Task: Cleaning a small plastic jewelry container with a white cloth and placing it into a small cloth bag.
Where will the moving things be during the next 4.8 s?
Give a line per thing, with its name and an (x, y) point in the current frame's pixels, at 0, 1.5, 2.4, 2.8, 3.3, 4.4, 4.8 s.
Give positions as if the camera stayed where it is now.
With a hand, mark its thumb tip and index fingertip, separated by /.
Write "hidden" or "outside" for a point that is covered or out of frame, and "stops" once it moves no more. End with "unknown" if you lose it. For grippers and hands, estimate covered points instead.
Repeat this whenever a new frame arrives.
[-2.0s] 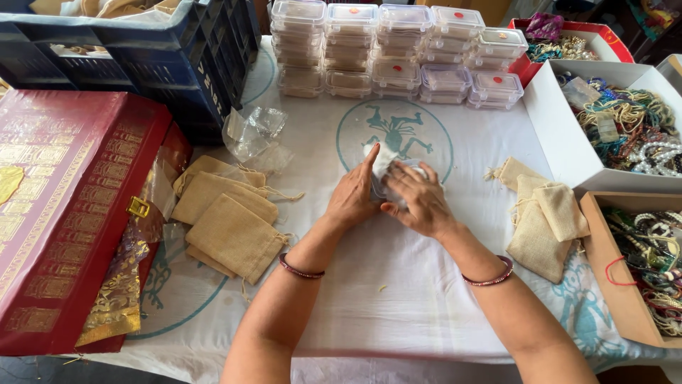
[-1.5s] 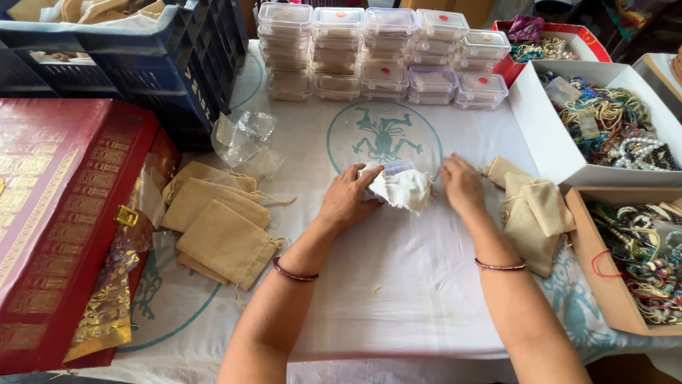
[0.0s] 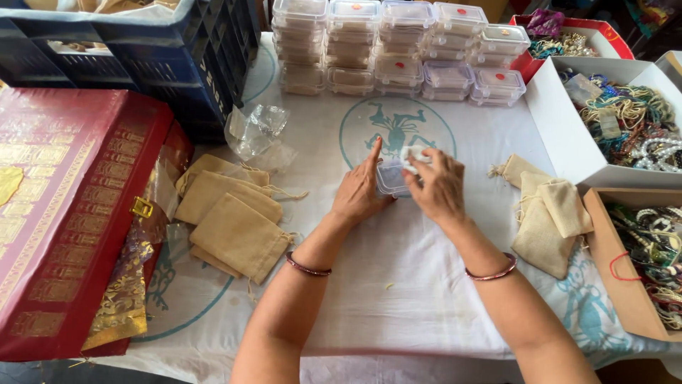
small clear plastic container: (396, 178) (404, 179) (406, 177) (411, 175) (407, 180) stops
white wiping cloth: (415, 158) (423, 164) (428, 184) (439, 142) (426, 148) (429, 196) (432, 155)
left hand: (393, 201)/(375, 137) (395, 200)/(390, 145) (400, 204)/(383, 139) (400, 206)/(384, 140) (401, 208)/(393, 150) stops
right hand: (406, 172)/(410, 159) (401, 186)/(394, 163) (412, 190)/(407, 196) (449, 168)/(441, 161) (417, 169)/(419, 165) (385, 203)/(388, 195) (424, 170)/(429, 167)

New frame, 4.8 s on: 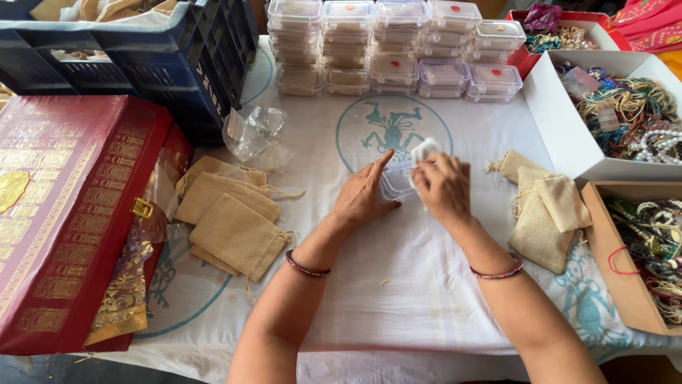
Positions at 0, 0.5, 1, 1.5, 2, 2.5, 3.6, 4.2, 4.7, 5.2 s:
small clear plastic container: (403, 180) (402, 181) (403, 177) (404, 179) (385, 159) (381, 158) (389, 176) (388, 180) (387, 182) (391, 187)
white wiping cloth: (425, 154) (413, 152) (423, 190) (425, 173) (389, 157) (408, 151) (415, 152) (384, 159) (363, 163) (389, 163)
left hand: (398, 208)/(389, 149) (398, 207)/(387, 149) (392, 203)/(384, 146) (397, 205)/(394, 161) (384, 185)/(378, 154) (384, 178)/(369, 142) (389, 191)/(392, 158) (391, 192)/(389, 169) (387, 192)/(386, 169) (378, 195)/(392, 149)
right hand: (417, 168)/(422, 165) (401, 172)/(407, 171) (394, 196)/(391, 191) (429, 160)/(439, 175) (390, 191)/(390, 167) (417, 180)/(400, 158) (417, 171)/(404, 154) (407, 181)/(398, 163) (375, 201)/(375, 167) (411, 188)/(408, 169)

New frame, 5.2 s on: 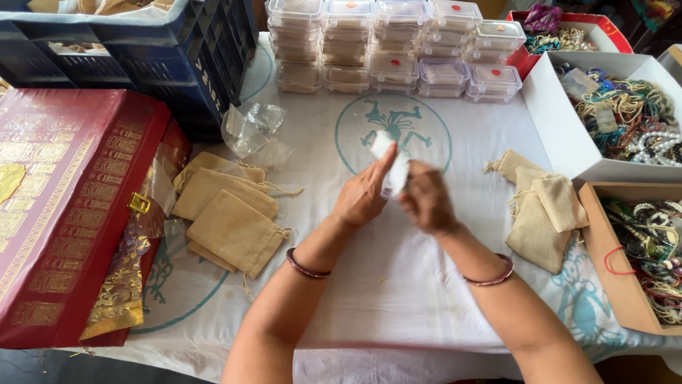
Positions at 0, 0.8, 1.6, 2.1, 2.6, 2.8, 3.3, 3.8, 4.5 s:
small clear plastic container: (392, 183) (391, 181) (396, 179) (393, 181) (395, 180) (394, 181) (398, 179) (405, 177) (406, 172)
white wiping cloth: (391, 160) (387, 146) (401, 143) (386, 146) (394, 142) (389, 150) (383, 157) (423, 159) (425, 163)
right hand: (413, 185)/(410, 166) (379, 196)/(376, 168) (403, 169)/(403, 150) (386, 180)/(382, 162) (407, 176)/(403, 155) (382, 186)/(384, 164) (387, 196)/(389, 170) (432, 156)/(433, 151) (436, 153)/(436, 150)

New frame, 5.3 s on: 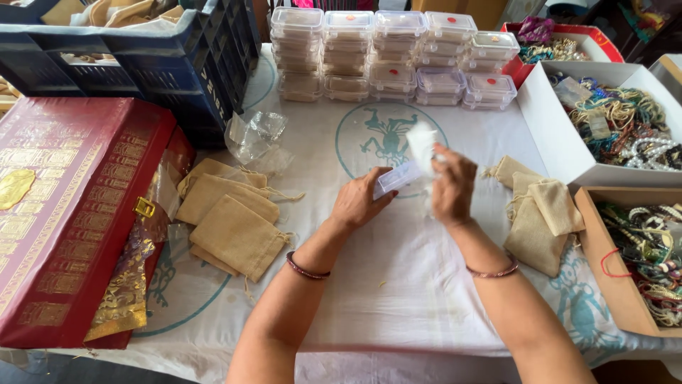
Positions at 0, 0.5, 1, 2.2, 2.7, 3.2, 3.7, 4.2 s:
small clear plastic container: (397, 178) (396, 177) (364, 153) (381, 176) (386, 169) (387, 174) (389, 176) (386, 184)
white wiping cloth: (423, 149) (414, 178) (394, 153) (409, 163) (376, 202) (385, 184) (429, 162) (408, 164)
left hand: (395, 194)/(388, 169) (395, 190)/(385, 165) (359, 160)/(343, 150) (374, 165)/(377, 160) (370, 165)/(372, 160) (367, 163)/(372, 163) (367, 162)/(372, 162) (373, 166)/(377, 167)
right hand: (442, 172)/(437, 165) (425, 161)/(420, 160) (386, 194)/(396, 153) (392, 193)/(384, 166) (385, 214)/(372, 195) (381, 210)/(375, 175) (423, 172)/(429, 155) (404, 182)/(409, 161)

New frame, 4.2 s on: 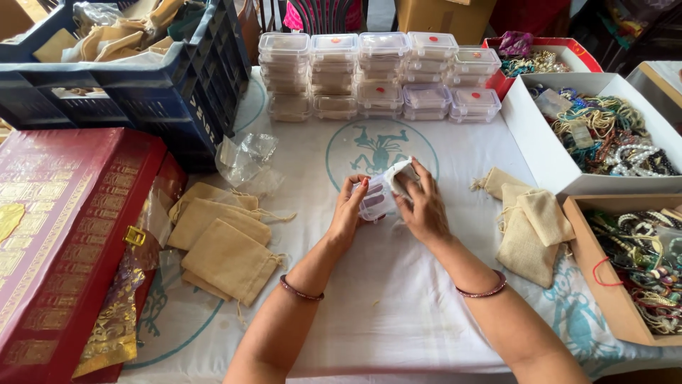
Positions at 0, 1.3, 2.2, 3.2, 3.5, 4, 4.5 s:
small clear plastic container: (378, 196) (376, 187) (373, 194) (373, 188) (361, 183) (370, 181) (373, 189)
white wiping cloth: (400, 175) (408, 179) (392, 181) (396, 183) (368, 175) (378, 178) (394, 171)
left hand: (365, 178)/(369, 179) (353, 176)/(363, 173) (374, 186)/(371, 177) (373, 184)/(369, 176) (354, 175)/(354, 173) (364, 175)/(362, 169) (370, 177)/(370, 171)
right hand: (396, 193)/(400, 172) (395, 200)/(398, 179) (404, 192)/(408, 181) (391, 197)/(398, 183) (370, 197)/(365, 182) (375, 202)/(370, 184) (387, 182)/(391, 170)

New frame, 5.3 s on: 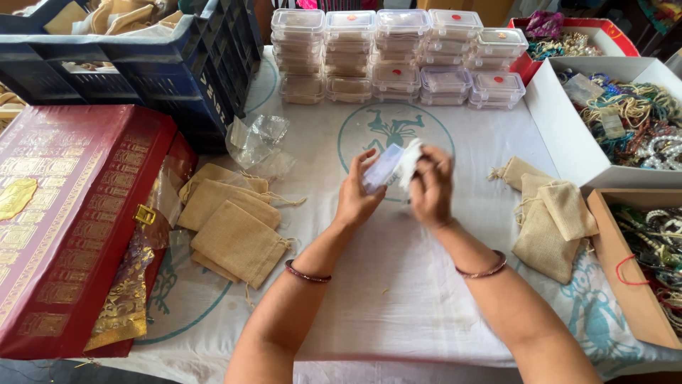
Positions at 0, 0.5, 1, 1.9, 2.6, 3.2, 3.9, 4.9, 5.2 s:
small clear plastic container: (383, 169) (392, 175) (385, 179) (387, 175) (384, 183) (382, 171) (372, 181) (376, 180) (378, 167)
white wiping cloth: (409, 163) (425, 159) (398, 160) (424, 157) (389, 167) (417, 163) (384, 161) (396, 164) (379, 182)
left hand: (385, 187)/(374, 151) (389, 196)/(387, 162) (393, 194)/(384, 164) (393, 194)/(383, 162) (392, 195)/(385, 165) (390, 189)/(376, 157) (365, 167)/(369, 158) (366, 165)/(370, 158) (371, 165)/(371, 154)
right hand: (422, 171)/(419, 162) (433, 164)/(424, 155) (408, 174)/(397, 164) (438, 165)/(432, 150) (399, 182)/(392, 178) (432, 166)/(424, 154) (394, 184)/(385, 170) (401, 180)/(392, 170) (392, 190)/(382, 185)

